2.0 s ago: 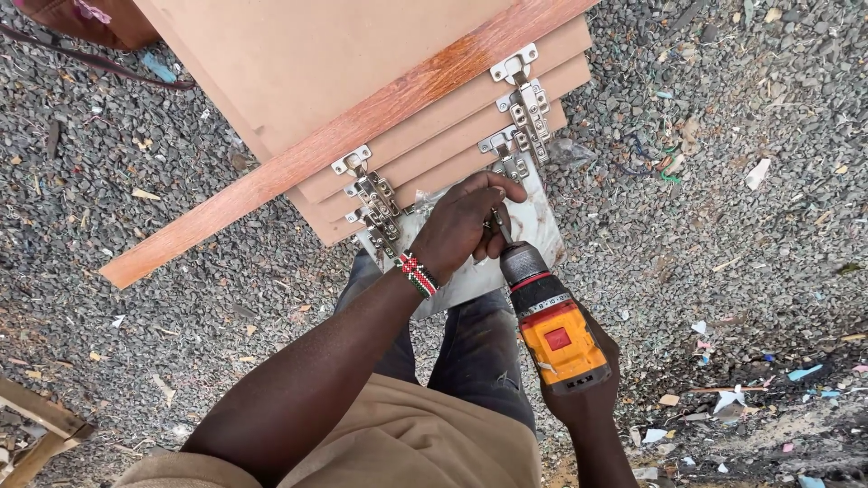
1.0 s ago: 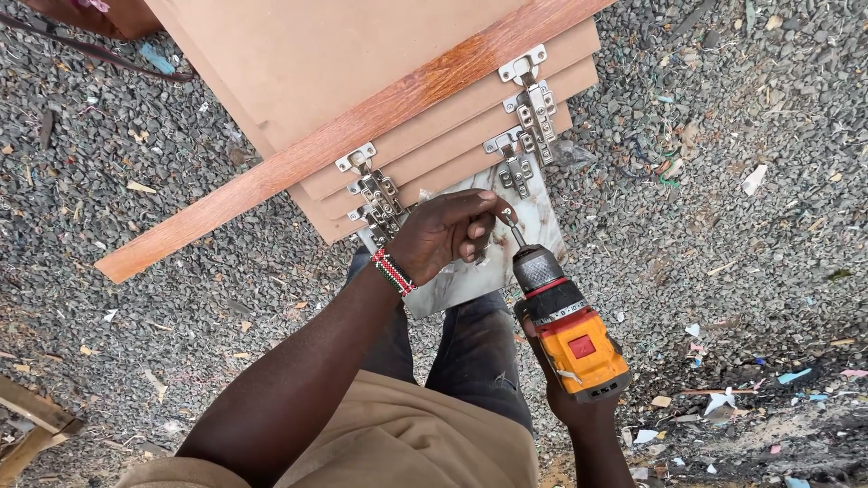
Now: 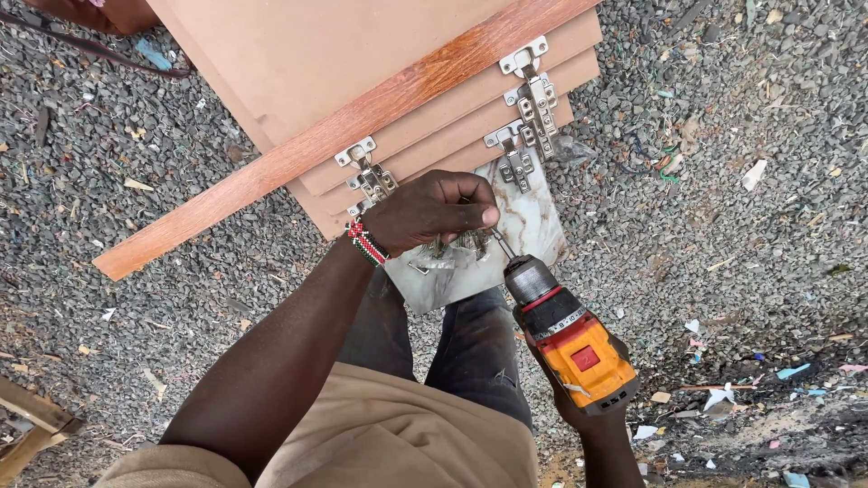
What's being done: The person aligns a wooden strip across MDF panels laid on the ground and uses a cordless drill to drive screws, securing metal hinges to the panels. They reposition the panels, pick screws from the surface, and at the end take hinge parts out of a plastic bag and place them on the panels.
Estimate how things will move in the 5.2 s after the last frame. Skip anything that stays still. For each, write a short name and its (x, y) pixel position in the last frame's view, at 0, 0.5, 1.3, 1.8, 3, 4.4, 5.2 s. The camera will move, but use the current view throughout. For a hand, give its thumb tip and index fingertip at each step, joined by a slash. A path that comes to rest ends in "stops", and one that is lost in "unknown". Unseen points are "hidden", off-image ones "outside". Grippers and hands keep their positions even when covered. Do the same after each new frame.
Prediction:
orange and black cordless drill: (570, 343) (573, 330) (605, 195) (620, 118) (627, 74) (604, 98) (591, 88)
long reddish wooden strip: (374, 110) (374, 110) (385, 116) (388, 114) (393, 103) (386, 104) (378, 104)
small screw: (494, 230) (505, 217) (556, 102) (549, 57) (541, 45) hidden hidden
left hand: (495, 218)/(491, 224) (477, 148)/(495, 222) (424, 93)/(437, 54) (430, 98)/(439, 52) (431, 96)/(439, 53) (417, 107)/(417, 70) (411, 110)/(420, 92)
right hand: (539, 351)/(534, 332) (530, 334)/(542, 310) (561, 207)/(566, 226) (576, 141)/(579, 185) (598, 120)/(608, 158) (576, 137)/(594, 139) (571, 144)/(593, 155)

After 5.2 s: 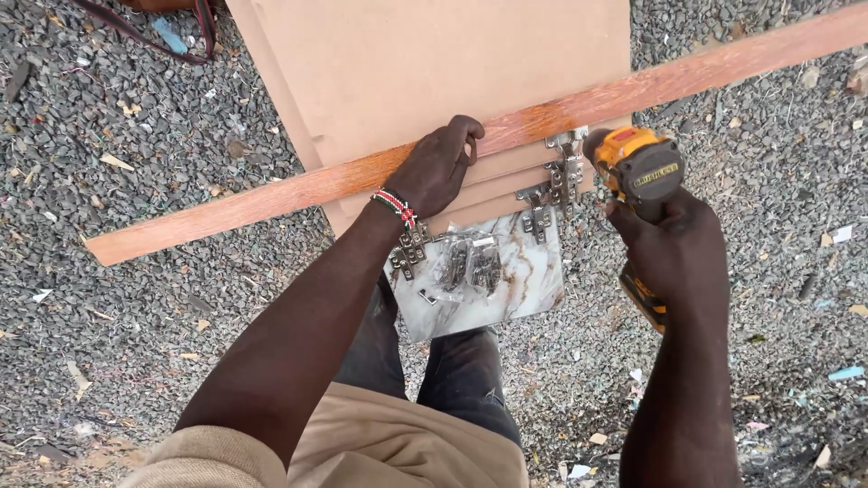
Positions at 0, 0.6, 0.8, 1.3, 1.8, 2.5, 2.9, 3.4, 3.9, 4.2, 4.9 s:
orange and black cordless drill: (636, 169) (552, 249) (541, 241) (508, 236) (509, 228) (522, 251) (567, 263) (612, 223) (612, 213) (614, 209) (608, 196)
small screw: hidden (453, 145) (453, 145) (453, 145) (458, 151) (449, 177) (509, 180) (564, 156) (560, 154) (558, 151) (550, 142)
left hand: (465, 152)/(477, 138) (440, 117)/(456, 112) (421, 113)/(439, 109) (438, 139)/(455, 133) (444, 147)/(454, 142) (436, 172)/(447, 169) (458, 155)/(470, 123) (476, 182)/(468, 115) stops
right hand: (612, 212)/(626, 223) (522, 268)/(527, 295) (507, 260)/(507, 273) (473, 244)/(472, 254) (474, 239)/(471, 239) (491, 270)/(477, 270) (531, 276)/(525, 262) (575, 234)/(565, 251) (575, 226)/(566, 267) (575, 225)/(566, 269) (577, 219)/(576, 257)

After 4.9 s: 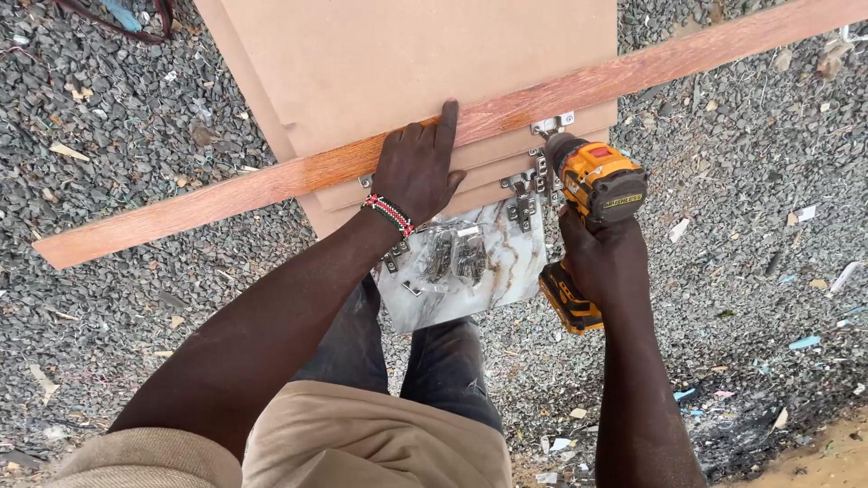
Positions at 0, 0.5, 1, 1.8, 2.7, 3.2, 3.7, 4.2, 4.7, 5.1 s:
orange and black cordless drill: (597, 186) (591, 173) (585, 188) (555, 189) (482, 303) (482, 309) (473, 304) (475, 302) (467, 301) (440, 298)
left hand: (461, 173)/(451, 104) (460, 173)/(451, 107) (460, 176)/(451, 109) (455, 175)/(441, 102) (399, 197)/(424, 170) (399, 198)/(411, 187) (389, 198)/(427, 177) (402, 204)/(423, 177) (394, 196)/(420, 168) (382, 198)/(393, 177)
right hand: (566, 210)/(565, 250) (571, 198)/(567, 223) (559, 196)/(554, 214) (539, 222)/(543, 219) (458, 341)/(446, 333) (441, 344)/(439, 360) (447, 342)/(430, 318) (451, 343)/(432, 328) (439, 344)/(426, 324) (424, 326)/(427, 294)

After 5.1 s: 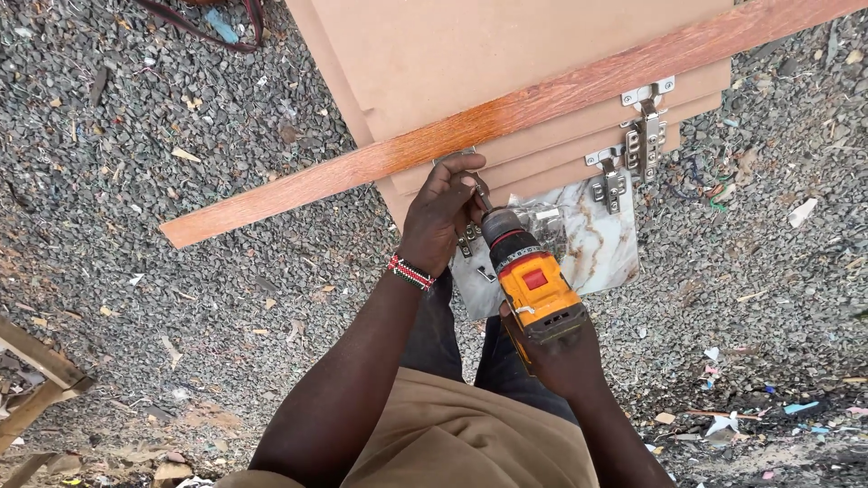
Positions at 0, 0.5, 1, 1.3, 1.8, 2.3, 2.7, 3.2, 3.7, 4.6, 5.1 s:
orange and black cordless drill: (532, 283) (504, 252) (502, 227) (502, 223) (515, 220) (505, 206) (505, 203) (498, 199) (500, 198) (519, 305) (540, 314)
small screw: (477, 191) (480, 174) (478, 159) (477, 157) hidden hidden hidden hidden hidden hidden hidden
left hand: (470, 179)/(481, 157) (477, 173)/(493, 175) (476, 165)/(485, 164) (476, 164)/(486, 162) (474, 173)/(485, 161) (528, 224)/(479, 148) (532, 218)/(484, 146) (519, 212)/(473, 141) (521, 211)/(472, 139) (458, 210)/(464, 182) (466, 215)/(483, 186)
right hand: (514, 313)/(518, 279) (490, 278)/(508, 251) (486, 253)/(509, 221) (492, 251)/(514, 218) (504, 247)/(526, 236) (512, 244)/(527, 226) (506, 240)/(525, 219) (499, 234)/(520, 207) (508, 236)/(525, 216) (517, 326)/(511, 305) (514, 336)/(516, 320)

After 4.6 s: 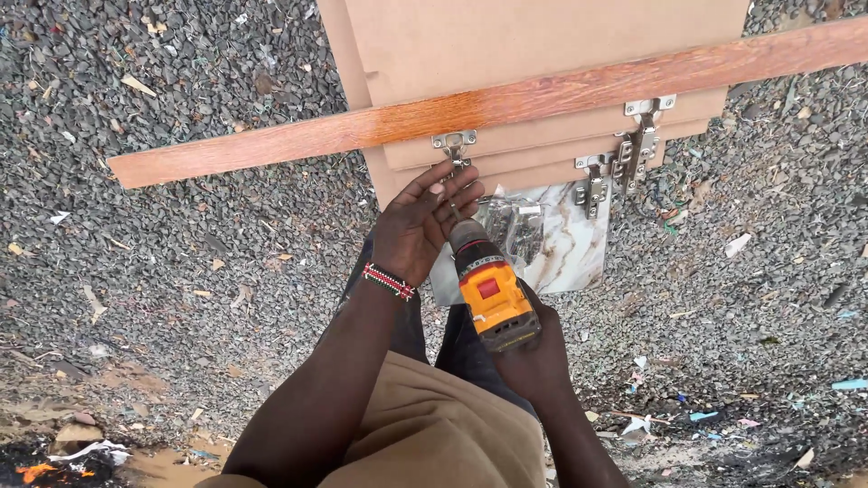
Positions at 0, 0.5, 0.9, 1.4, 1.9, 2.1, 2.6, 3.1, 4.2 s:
orange and black cordless drill: (492, 294) (508, 308) (476, 296) (446, 219) (438, 202) (441, 200) (429, 184) (431, 180) (415, 179)
small screw: (449, 202) (451, 213) (442, 208) (439, 149) (433, 142) hidden hidden hidden hidden
left hand: (442, 191)/(453, 164) (452, 196)/(472, 170) (442, 193)/(459, 201) (439, 152)/(468, 140) (434, 147)/(464, 135) (406, 149)/(429, 152) (437, 160)/(474, 136) (448, 160)/(472, 142) (435, 168)/(457, 154)
right hand: (488, 315)/(484, 294) (481, 325)/(484, 310) (460, 320)/(467, 309) (439, 244)/(457, 232) (440, 236)/(465, 214) (448, 245)/(472, 209) (470, 260)/(478, 253) (468, 255)/(474, 245) (454, 244)/(459, 226)

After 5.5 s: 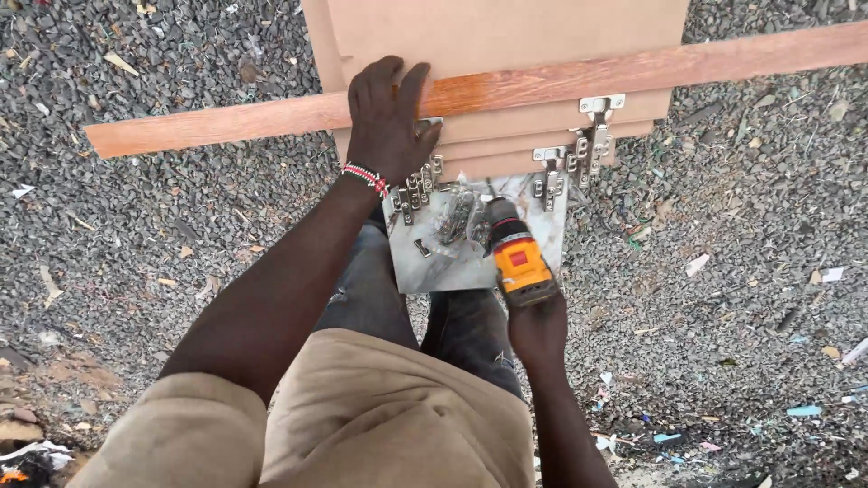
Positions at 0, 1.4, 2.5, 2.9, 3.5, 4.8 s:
orange and black cordless drill: (519, 259) (577, 250) stops
long reddish wooden strip: (468, 94) outside stops
clear plastic hinge bag: (480, 221) (488, 218) (486, 192) (510, 57) outside outside
clear plastic hinge bag: (456, 216) (455, 213) (481, 200) stops
metal cabinet hinge: hidden (486, 222) (482, 206) (494, 80) outside outside
left hand: (439, 130)/(423, 67) (448, 232)/(424, 228) (480, 148)/(446, 169) (484, 10)/(449, 41) outside/(450, 27) outside
right hand: (501, 278)/(512, 262) (465, 233)/(516, 209) (500, 169)/(490, 156) (496, 24)/(499, 49) outside outside

